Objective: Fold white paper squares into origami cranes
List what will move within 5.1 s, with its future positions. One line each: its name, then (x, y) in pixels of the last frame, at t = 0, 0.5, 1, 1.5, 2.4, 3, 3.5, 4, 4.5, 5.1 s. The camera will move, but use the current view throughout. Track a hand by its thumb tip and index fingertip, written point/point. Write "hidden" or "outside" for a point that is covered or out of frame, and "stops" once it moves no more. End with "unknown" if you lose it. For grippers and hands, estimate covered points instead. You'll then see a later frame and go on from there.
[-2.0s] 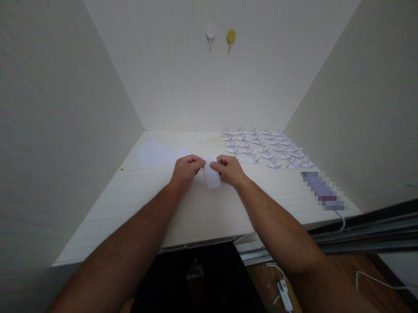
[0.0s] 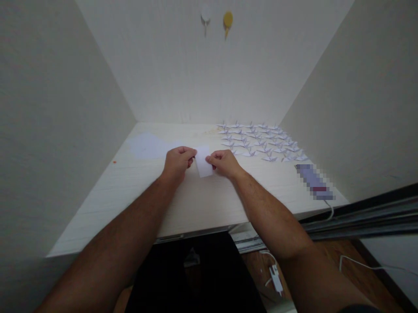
white origami paper: (204, 163) (201, 158) (198, 156) (200, 159) (198, 167) (205, 174) (190, 158) (197, 173) (200, 168) (206, 166)
left hand: (198, 152)/(195, 155) (193, 149)/(190, 152) (191, 147)/(187, 149) (194, 147)/(191, 141) (195, 154)/(191, 149) (206, 160)/(202, 162) (187, 148)/(183, 151) (202, 161)/(196, 163) (202, 159)/(200, 162) (203, 162)/(202, 161)
right hand: (205, 158)/(210, 164) (205, 161)/(209, 162) (204, 161)/(207, 164) (207, 162)/(212, 169) (206, 167)/(214, 171) (204, 164)/(211, 171) (212, 159)/(209, 159) (207, 173)/(204, 171) (207, 168)/(212, 168) (208, 161)/(211, 161)

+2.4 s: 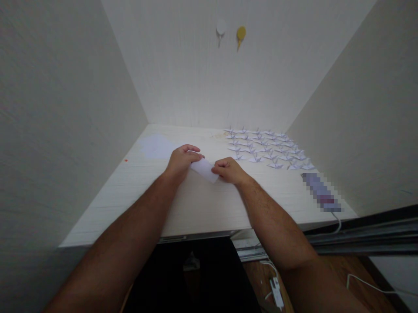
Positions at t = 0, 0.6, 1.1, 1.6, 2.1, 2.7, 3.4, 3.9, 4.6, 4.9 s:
white origami paper: (204, 170) (211, 177) (197, 161) (203, 175) (206, 170) (212, 169) (213, 171) (213, 171) (212, 172) (210, 170)
left hand: (202, 157)/(198, 152) (213, 163)/(209, 165) (195, 150)/(191, 153) (208, 164)/(203, 165) (208, 162)/(206, 165) (210, 165)/(209, 164) (211, 166)/(209, 166) (211, 167)/(209, 167) (210, 165)/(207, 168) (208, 163)/(206, 165)
right hand: (212, 170)/(220, 175) (211, 167)/(216, 174) (219, 162)/(215, 163) (213, 176)/(210, 174) (213, 171)/(218, 172) (214, 164)/(217, 165) (214, 166)/(218, 166) (214, 166)/(217, 167) (213, 165)/(217, 167) (214, 162)/(218, 168)

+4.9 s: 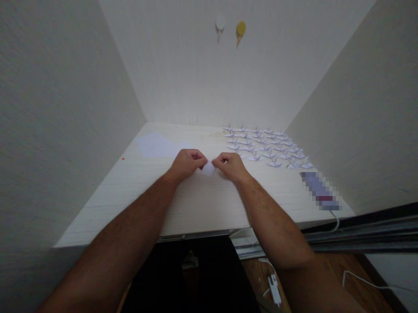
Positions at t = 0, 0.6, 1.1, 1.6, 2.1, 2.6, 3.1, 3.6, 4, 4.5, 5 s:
white origami paper: (209, 169) (212, 162) (211, 162) (210, 162) (207, 159) (207, 157) (209, 161) (207, 169) stops
left hand: (207, 161)/(205, 164) (209, 156)/(206, 157) (207, 155)/(205, 156) (207, 155)/(205, 157) (203, 153)/(201, 154) (201, 150)/(200, 153) (200, 154)/(199, 142) (210, 162)/(210, 164) (207, 159)/(206, 160) (205, 157)/(208, 159) (208, 159)/(210, 158)
right hand: (213, 161)/(217, 166) (212, 158)/(215, 160) (214, 157)/(215, 161) (212, 157)/(217, 166) (212, 159)/(213, 167) (212, 162)/(213, 167) (214, 161)/(217, 169) (209, 168)/(213, 176) (208, 166)/(211, 174) (209, 165)/(214, 174) (211, 162)/(215, 170)

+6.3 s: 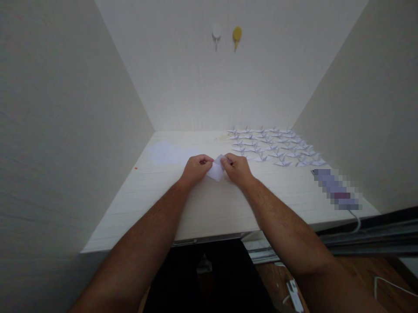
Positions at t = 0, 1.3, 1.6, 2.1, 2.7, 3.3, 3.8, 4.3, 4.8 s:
right hand: (222, 159)/(221, 165) (221, 159)/(220, 164) (218, 163)/(215, 164) (216, 163)/(212, 160) (219, 165)/(214, 164) (221, 167)/(215, 165) (219, 166)/(216, 161) (218, 167)/(220, 169) (219, 167)/(222, 170)

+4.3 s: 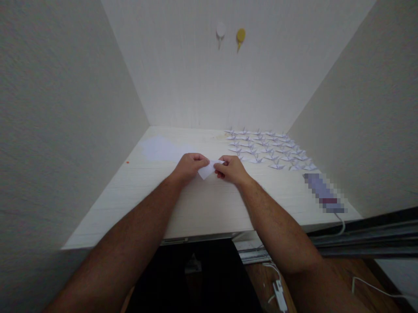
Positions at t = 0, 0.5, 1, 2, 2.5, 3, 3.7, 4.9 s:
white origami paper: (208, 170) (209, 170) (208, 170) (207, 172) (208, 176) (209, 176) (206, 173) (212, 158)
left hand: (209, 163)/(207, 165) (212, 165)/(209, 165) (212, 166)/(208, 168) (210, 168)/(206, 170) (213, 172)/(207, 174) (211, 167)/(210, 169) (207, 166)/(205, 168) (207, 160)/(204, 160)

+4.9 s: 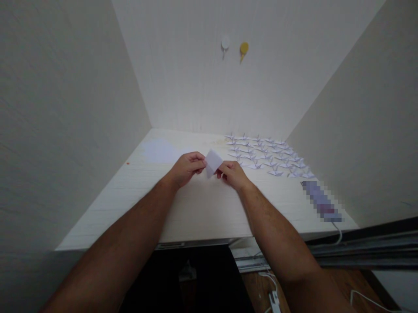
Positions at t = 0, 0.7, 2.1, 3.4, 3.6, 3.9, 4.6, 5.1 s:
white origami paper: (213, 163) (214, 172) (211, 174) (210, 175) (209, 175) (208, 175) (209, 178) (209, 179)
left hand: (208, 165)/(205, 164) (209, 171)/(209, 171) (210, 170)/(207, 171) (211, 170)/(207, 171) (209, 171)/(206, 172) (209, 171)/(206, 172) (211, 174)/(209, 175) (210, 172)/(208, 176)

